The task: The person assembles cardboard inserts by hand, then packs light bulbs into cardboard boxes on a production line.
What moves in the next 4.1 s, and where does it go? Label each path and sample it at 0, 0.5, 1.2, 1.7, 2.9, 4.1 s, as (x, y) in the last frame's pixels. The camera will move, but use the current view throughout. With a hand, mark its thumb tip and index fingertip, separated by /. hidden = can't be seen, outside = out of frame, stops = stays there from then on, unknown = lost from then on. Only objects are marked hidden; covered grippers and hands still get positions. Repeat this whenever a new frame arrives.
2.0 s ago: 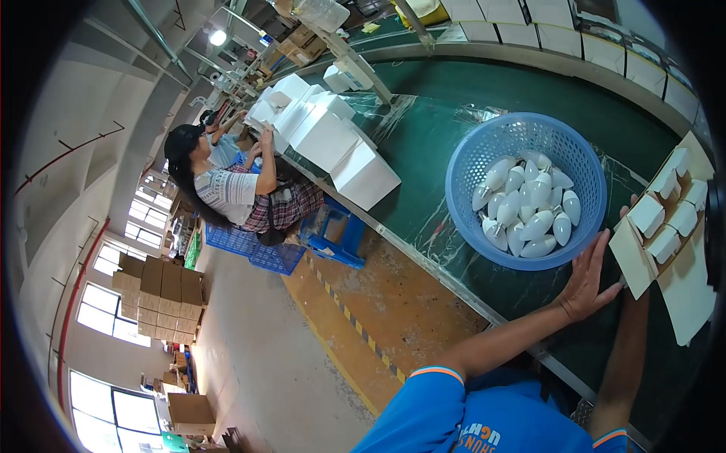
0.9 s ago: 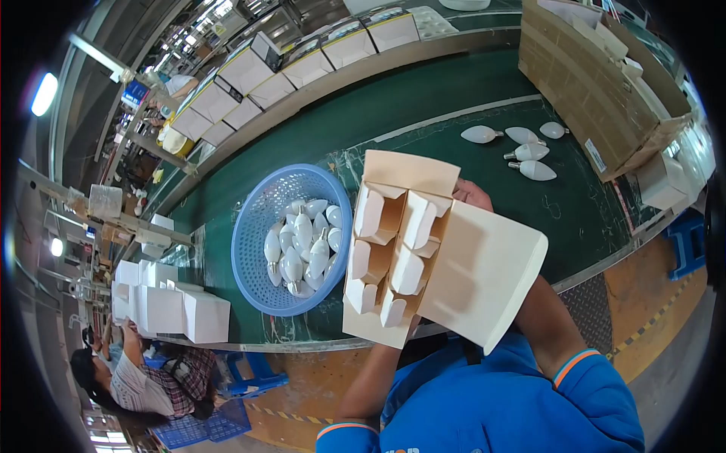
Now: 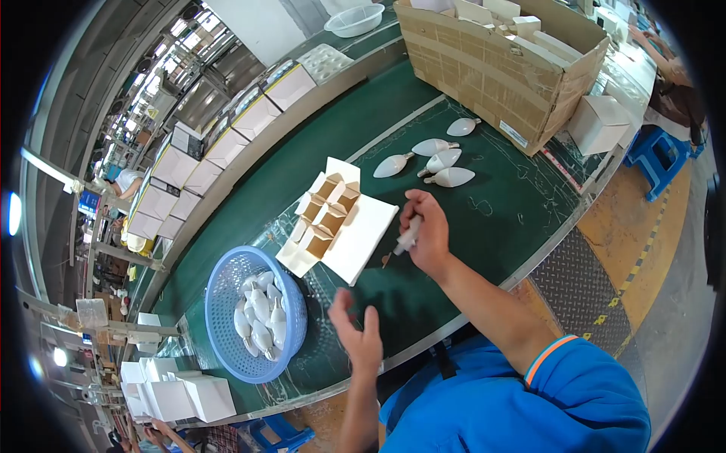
white carton with open inner boxes: (332, 220) (332, 220) (332, 220) (332, 220) (332, 220) (349, 267)
small white hand tool: (407, 236) (420, 343) (371, 389) (347, 348) hidden hidden
left hand: (372, 307)/(341, 288) (406, 328)/(426, 316) (355, 377)/(354, 369) (360, 355)/(356, 348) (399, 338)/(401, 319) (410, 340)/(403, 323)
right hand: (414, 209)/(405, 200) (409, 357)/(381, 335) (429, 340)/(407, 335) (552, 329)/(544, 330) (568, 310)/(567, 307) (393, 260)/(353, 213)

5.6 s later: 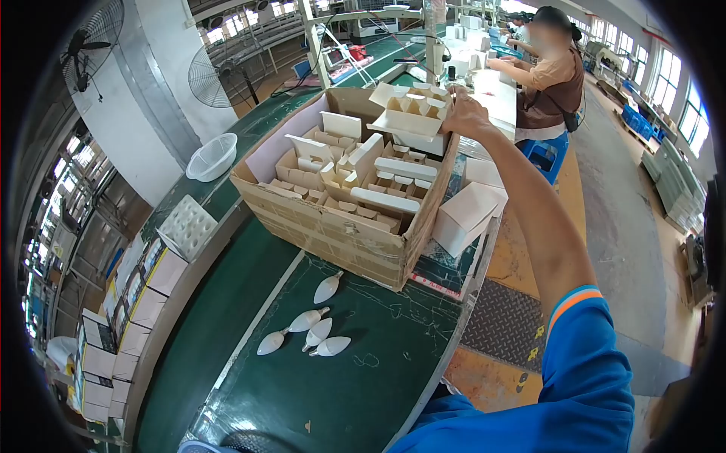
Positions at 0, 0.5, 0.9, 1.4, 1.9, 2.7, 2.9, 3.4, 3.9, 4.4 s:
white carton with six lidded inner boxes: (467, 217) (467, 217) (467, 217) (464, 237) (327, 443) (320, 452) (320, 452) (320, 452) (322, 451) (329, 451)

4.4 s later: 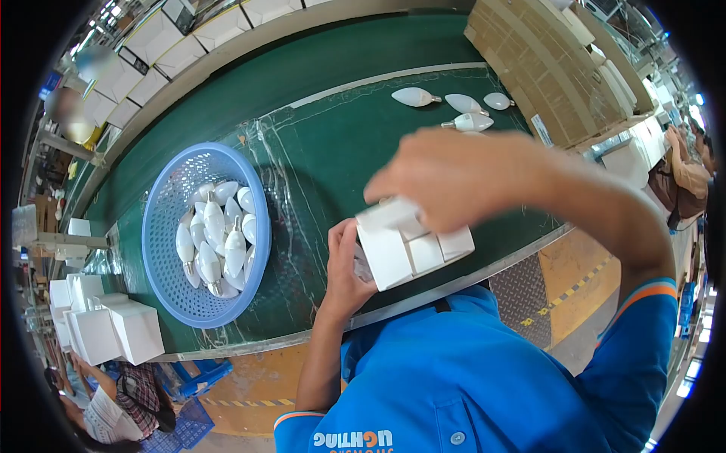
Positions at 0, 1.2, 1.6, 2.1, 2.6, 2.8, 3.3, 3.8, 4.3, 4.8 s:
white carton with six lidded inner boxes: (413, 243) (400, 223) (402, 208) (431, 182) (429, 183) (429, 183) (429, 183) (419, 186) (411, 188) (432, 193)
small white hand tool: (362, 265) hidden hidden hidden (377, 312) (424, 291) (542, 224) (502, 238) (495, 267) (500, 238)
left hand: (399, 272)/(364, 221) (337, 250)/(354, 224) (339, 250)/(339, 231) (403, 270)/(400, 241) (366, 288)/(359, 258) (381, 269)/(439, 263) (424, 187)/(476, 157) (381, 198)/(417, 185) (373, 225)/(401, 170) (389, 235)/(418, 151)
right hand: (431, 213)/(391, 192) (476, 248)/(471, 241) (481, 214)/(462, 178) (448, 147)/(429, 131) (510, 216)/(504, 212) (416, 341)/(404, 314) (521, 230)/(524, 211) (489, 259)/(491, 241) (484, 256)/(481, 247) (490, 231)/(490, 209)

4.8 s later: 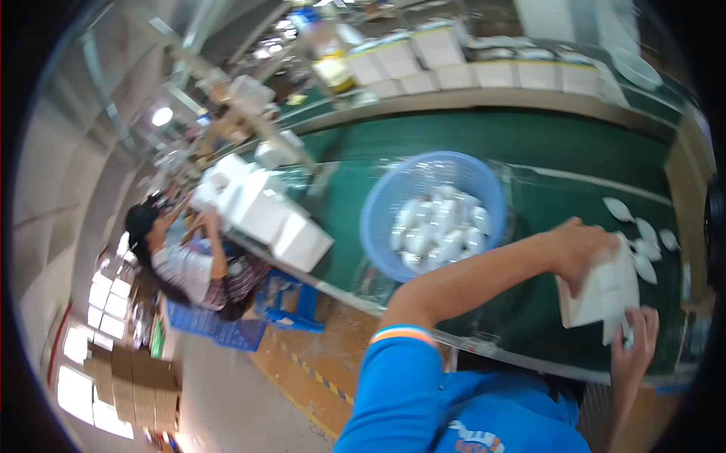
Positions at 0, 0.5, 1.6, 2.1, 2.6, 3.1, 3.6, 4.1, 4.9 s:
white carton with six lidded inner boxes: (601, 289) (594, 313) (600, 316) (604, 316) (608, 324) (611, 320) (605, 324) stops
left hand: (565, 298)/(610, 248) (577, 339)/(598, 249) (586, 341)/(596, 261) (590, 343)/(600, 265) (594, 343)/(607, 272) (584, 346)/(603, 267) stops
right hand: (624, 330)/(632, 311) (643, 321)/(649, 300) (635, 303)/(634, 290) (630, 301)/(633, 294) (618, 302)/(618, 283) (617, 289)/(615, 281) (622, 305)/(623, 291) (616, 293)/(617, 282) (614, 300)/(616, 293)

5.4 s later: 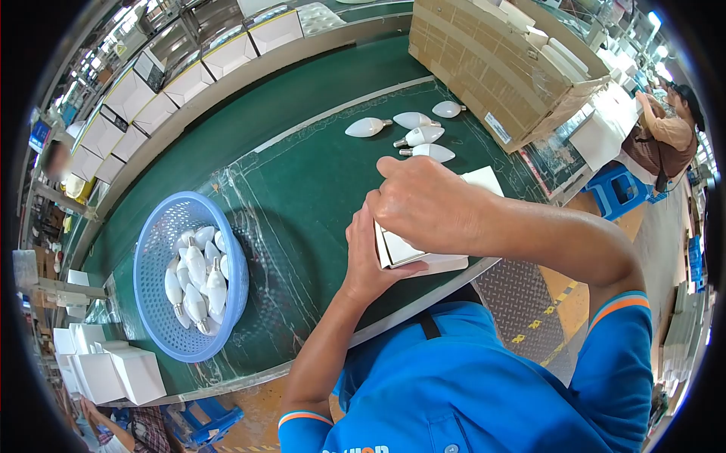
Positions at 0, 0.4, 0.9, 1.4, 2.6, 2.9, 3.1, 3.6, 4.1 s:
white carton with six lidded inner boxes: (422, 232) (428, 229) (418, 224) (417, 223) (409, 226) (408, 230) (407, 231) (410, 222) (409, 222)
small white hand tool: hidden (418, 149) (426, 181) (432, 208) (403, 215) (402, 212) (402, 210) (400, 205) (410, 200)
left hand: (425, 270)/(377, 196) (424, 268)/(368, 195) (417, 267)/(356, 195) (418, 267)/(362, 196) (417, 262)/(381, 202) (410, 268)/(359, 193) unknown
right hand: (399, 215)/(397, 205) (420, 163)/(400, 153) (476, 224)/(466, 209) (472, 224)/(473, 215) (449, 237)/(419, 217) (452, 231)/(423, 210) (451, 227)/(433, 211) (435, 231)/(435, 221) (440, 216)/(438, 208)

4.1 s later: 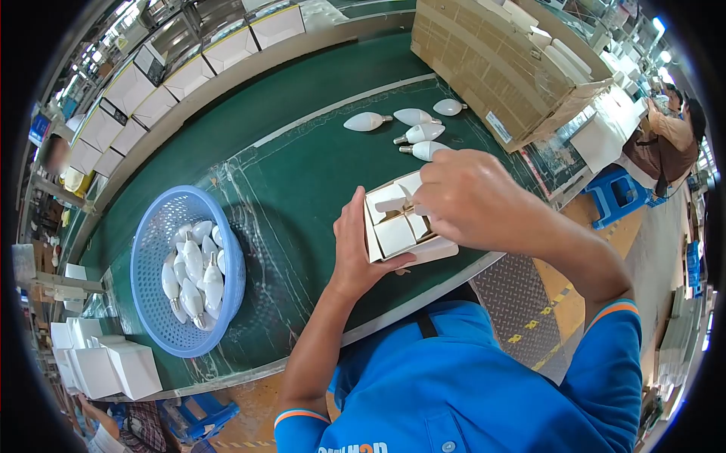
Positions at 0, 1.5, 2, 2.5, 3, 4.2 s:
white carton with six lidded inner boxes: (408, 220) (409, 219) (406, 222) (416, 211) (384, 233) (381, 232)
left hand: (411, 259)/(355, 186) (407, 253)/(357, 187) (412, 257)/(363, 188) (412, 254)/(357, 187) (379, 280)/(324, 208) (382, 276)/(320, 210)
right hand: (440, 214)/(438, 206) (405, 242)/(410, 229) (400, 225)/(403, 215) (431, 263)/(429, 250) (444, 231)/(431, 226) (424, 213)/(432, 200)

